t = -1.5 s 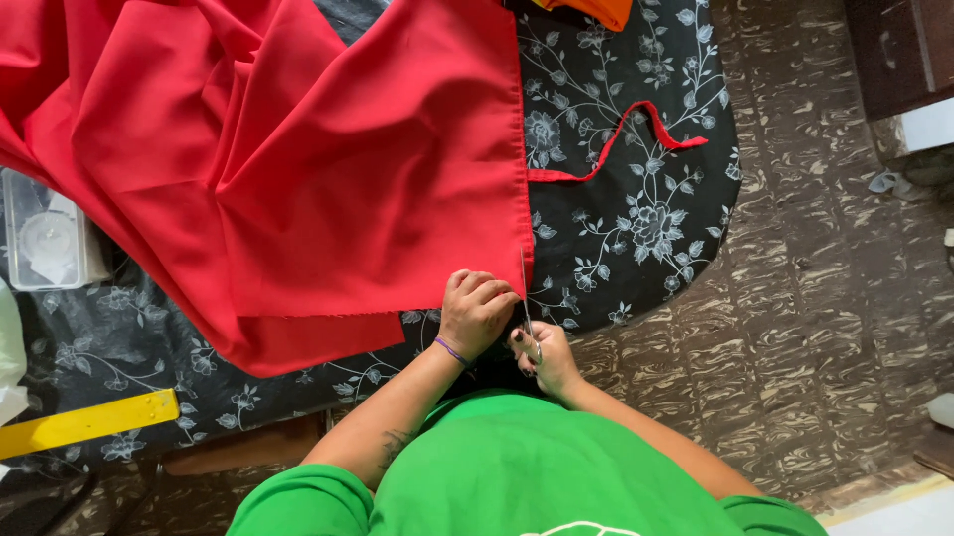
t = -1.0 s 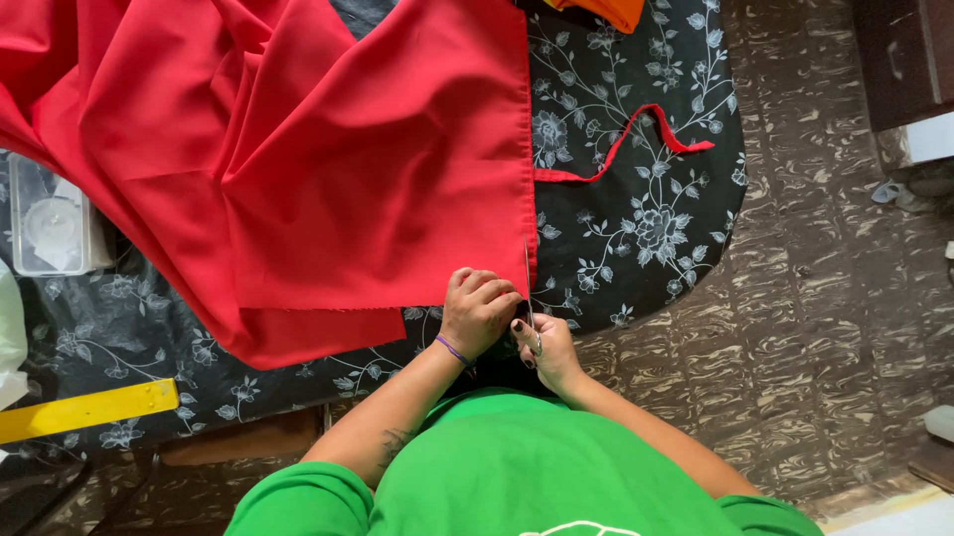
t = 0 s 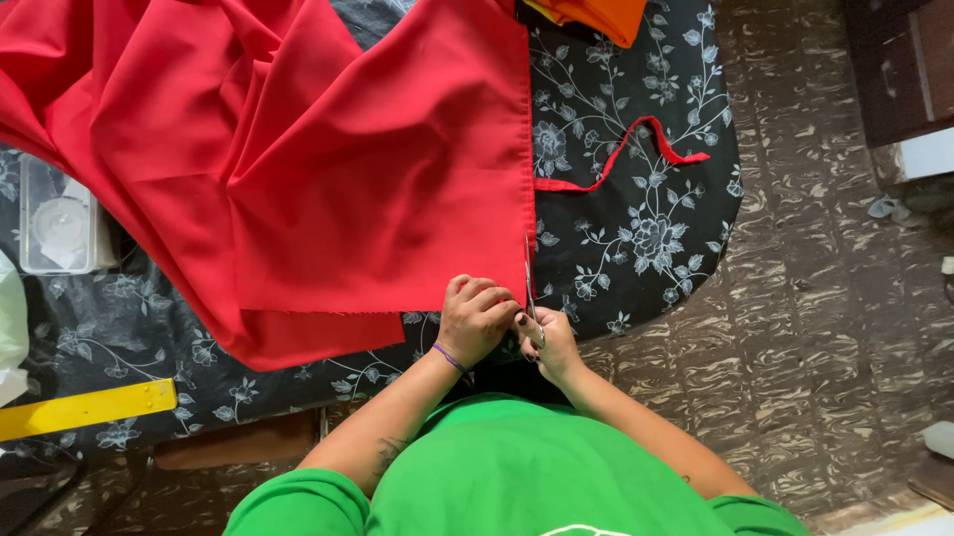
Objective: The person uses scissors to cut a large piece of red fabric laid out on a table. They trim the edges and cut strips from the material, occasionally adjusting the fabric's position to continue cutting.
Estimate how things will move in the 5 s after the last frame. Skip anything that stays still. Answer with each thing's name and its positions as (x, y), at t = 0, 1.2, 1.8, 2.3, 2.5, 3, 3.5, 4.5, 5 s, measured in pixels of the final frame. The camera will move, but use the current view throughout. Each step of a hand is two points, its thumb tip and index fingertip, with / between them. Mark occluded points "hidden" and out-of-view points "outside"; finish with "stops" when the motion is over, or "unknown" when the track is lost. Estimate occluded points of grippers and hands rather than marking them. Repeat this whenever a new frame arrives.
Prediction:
metal scissors: (531, 295) (532, 283) (531, 283) (532, 272) (532, 269) (531, 270) (529, 264) (529, 267) (528, 253)
large red fabric: (313, 162) (306, 166) (307, 165) (303, 164) (301, 165) (293, 165) (289, 166) stops
left hand: (512, 301)/(515, 308) (512, 303)/(511, 313) (511, 302)/(505, 316) (505, 305)/(502, 317) (502, 303)/(498, 318) stops
right hand: (515, 310)/(520, 328) (518, 291)/(517, 309) (511, 298)/(518, 313) (518, 286)/(523, 303) (513, 291)/(520, 298) (509, 289)/(514, 292) (504, 285)/(504, 282) (504, 291)/(506, 286) (503, 270)/(504, 271)

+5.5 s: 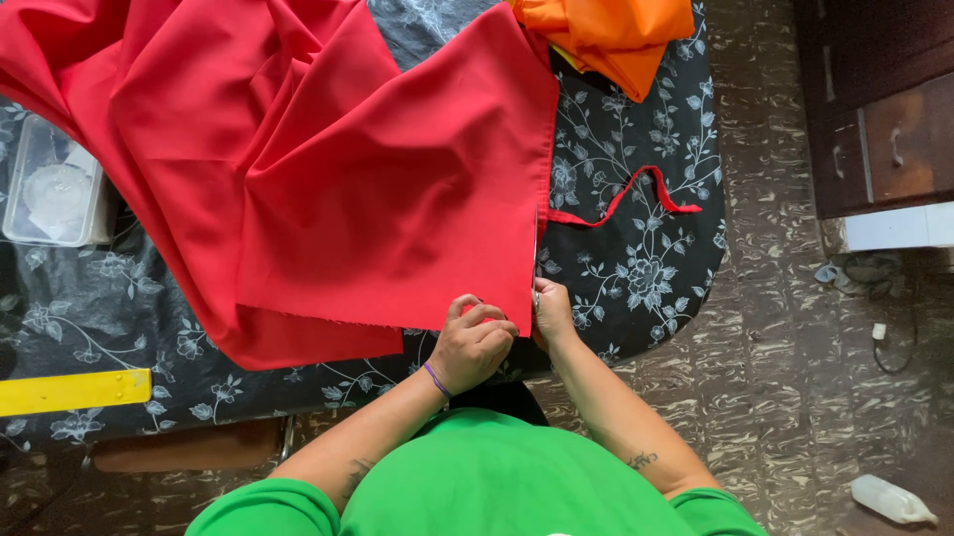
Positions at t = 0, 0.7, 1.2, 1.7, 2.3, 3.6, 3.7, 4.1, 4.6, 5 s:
left hand: (513, 331)/(506, 343) (512, 332)/(506, 345) (512, 336)/(505, 349) (506, 340)/(499, 353) (504, 342)/(497, 354) (500, 346)/(493, 358) stops
right hand: (507, 280)/(509, 283) (508, 295)/(508, 288) (508, 285)/(510, 286) (510, 275)/(513, 278) (509, 282)/(510, 279) (511, 278)/(512, 272) stops

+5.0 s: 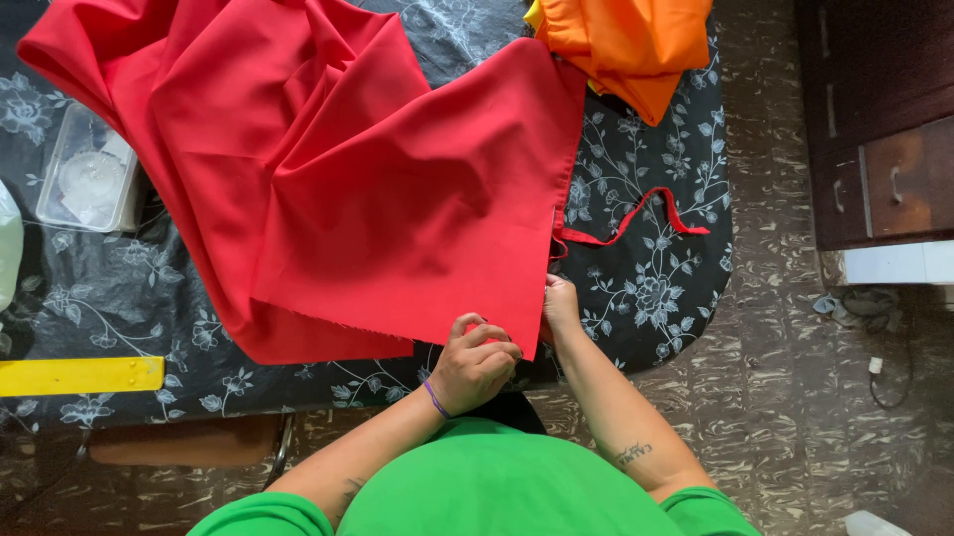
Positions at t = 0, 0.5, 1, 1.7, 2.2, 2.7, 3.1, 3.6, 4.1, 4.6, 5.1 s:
metal scissors: (547, 271) (551, 258) (551, 257) (553, 256) (557, 241) (558, 239) (558, 240) (559, 235) (563, 220) stops
right hand: (521, 280)/(522, 277) (524, 263)/(526, 259) (523, 260)/(525, 259) (526, 260)/(528, 261) (539, 249)/(540, 261) (540, 247)/(542, 259) (540, 249)/(543, 261) (539, 247)/(543, 259) (542, 233)/(547, 245) stops

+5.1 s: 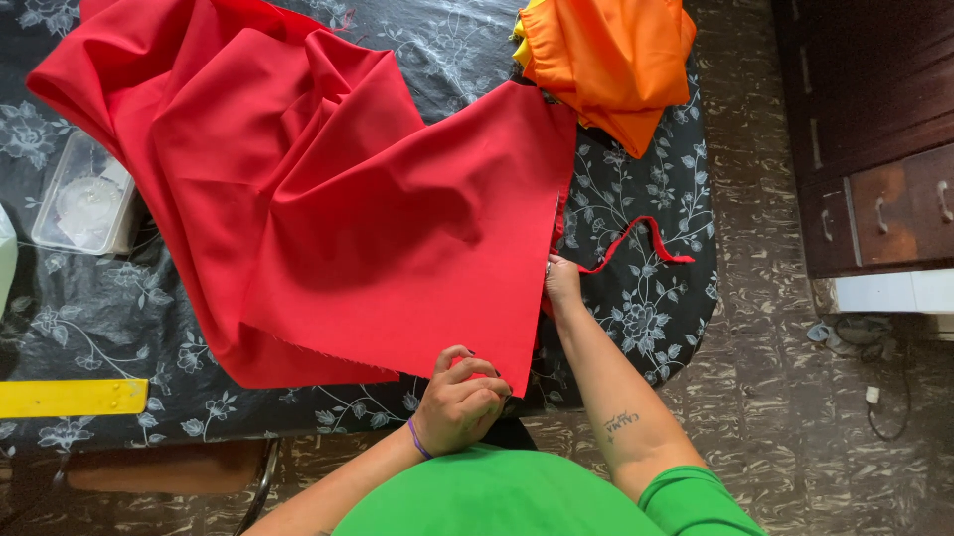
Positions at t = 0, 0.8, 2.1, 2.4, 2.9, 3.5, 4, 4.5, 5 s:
metal scissors: (550, 247) (552, 260) (606, 311) (615, 259) (572, 279) (555, 273) stops
large red fabric: (338, 203) (339, 209) (355, 231) (362, 222) (364, 189) (355, 170) (365, 146) (367, 140) (368, 137)
left hand: (504, 388)/(491, 406) (499, 383)/(491, 404) (492, 413)/(493, 405) (487, 322)/(488, 298) (514, 289)/(520, 241) (499, 259)/(499, 258) (500, 248)/(498, 250) stops
right hand: (527, 261)/(534, 272) (536, 273)/(544, 285) (581, 342)/(595, 342) (588, 285)/(603, 284) (557, 287)/(548, 299) (532, 282)/(533, 289) stops

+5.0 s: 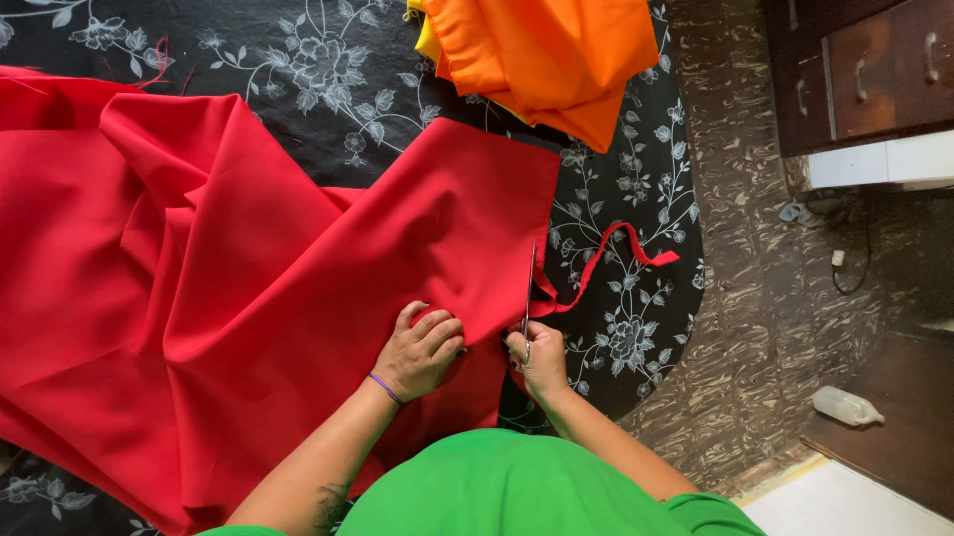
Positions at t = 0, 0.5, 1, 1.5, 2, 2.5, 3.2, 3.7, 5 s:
metal scissors: (528, 308) (525, 309) (524, 310) (530, 286) (533, 278) (531, 278) (535, 277) (537, 255) (539, 246)
right hand: (503, 338)/(509, 341) (498, 336)/(504, 338) (495, 333)/(502, 337) (503, 306)/(512, 324) (509, 296)/(514, 311) (502, 299)/(509, 314) (510, 292)/(515, 307) (517, 272)/(520, 288) (517, 257)/(522, 279)

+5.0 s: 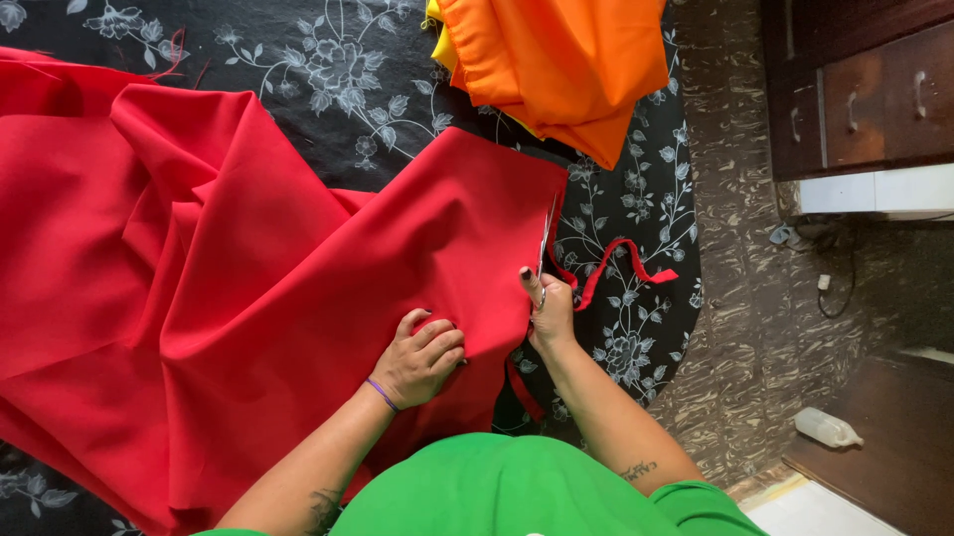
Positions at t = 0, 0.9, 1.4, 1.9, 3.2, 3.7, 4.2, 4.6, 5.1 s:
metal scissors: (543, 258) (543, 246) (547, 239) (548, 228) (547, 219) (553, 231) (559, 229) (560, 229) (564, 266)
large red fabric: (250, 292) (250, 292) (249, 292) (248, 292) (241, 311) (240, 307) (239, 306) (240, 309) (226, 313)
right hand: (520, 267)/(523, 289) (517, 261)/(521, 275) (521, 251)/(527, 270) (523, 238)/(532, 259) (523, 229)/(531, 249) (531, 244)/(536, 263) (539, 237)/(540, 257) (536, 239)/(541, 257) (530, 286)/(542, 295)

